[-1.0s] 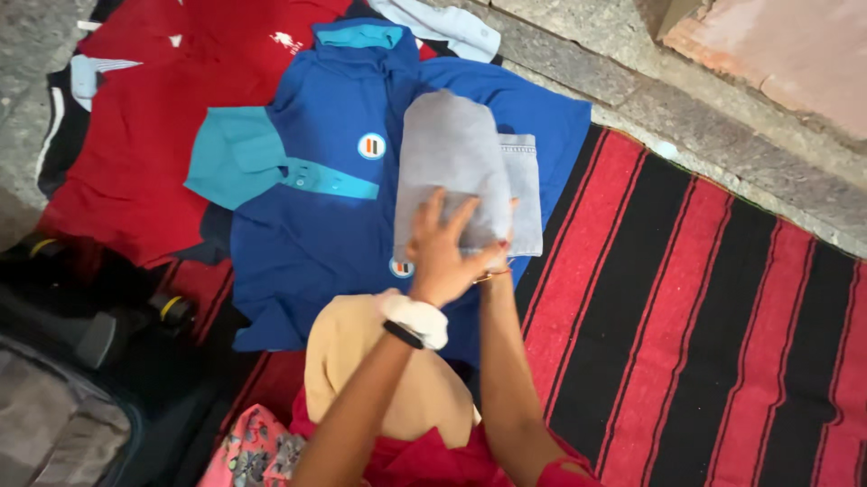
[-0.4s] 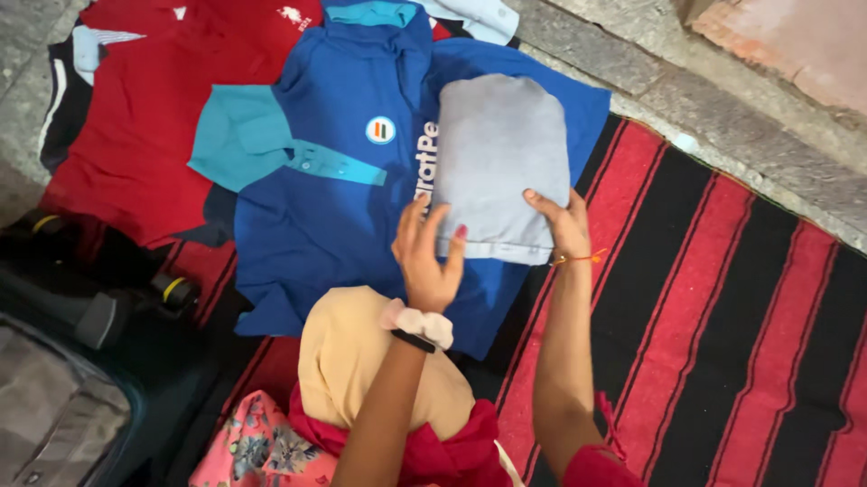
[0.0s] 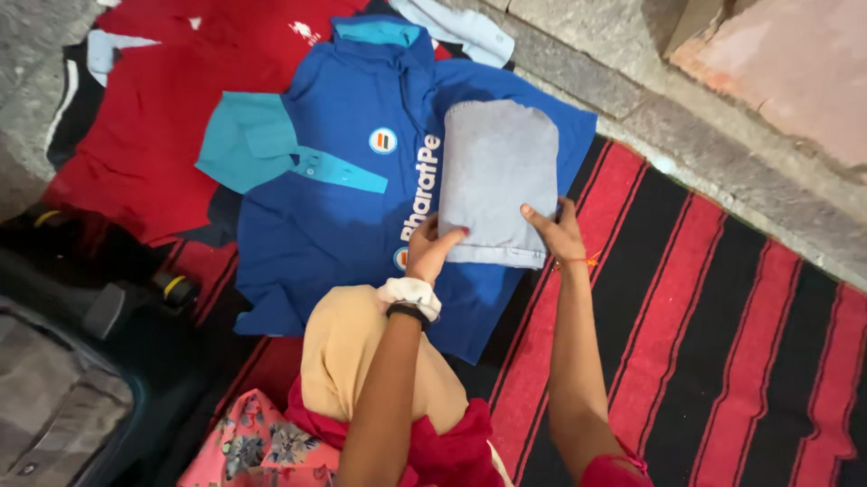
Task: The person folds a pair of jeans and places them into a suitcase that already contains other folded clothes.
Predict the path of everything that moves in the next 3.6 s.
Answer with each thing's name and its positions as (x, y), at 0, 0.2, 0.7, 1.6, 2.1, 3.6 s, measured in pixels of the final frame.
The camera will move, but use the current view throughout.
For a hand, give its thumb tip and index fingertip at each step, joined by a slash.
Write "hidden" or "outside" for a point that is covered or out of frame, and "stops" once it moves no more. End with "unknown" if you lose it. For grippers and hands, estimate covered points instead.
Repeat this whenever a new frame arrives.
folded light grey jeans: (499, 181) (496, 202) (524, 339) outside outside outside
left hand: (462, 232)/(452, 216) (475, 253)/(473, 232) (452, 451)/(469, 398) outside outside outside
right hand: (525, 209)/(544, 201) (528, 221)/(535, 214) (551, 337)/(530, 321) outside/(240, 471) outside outside

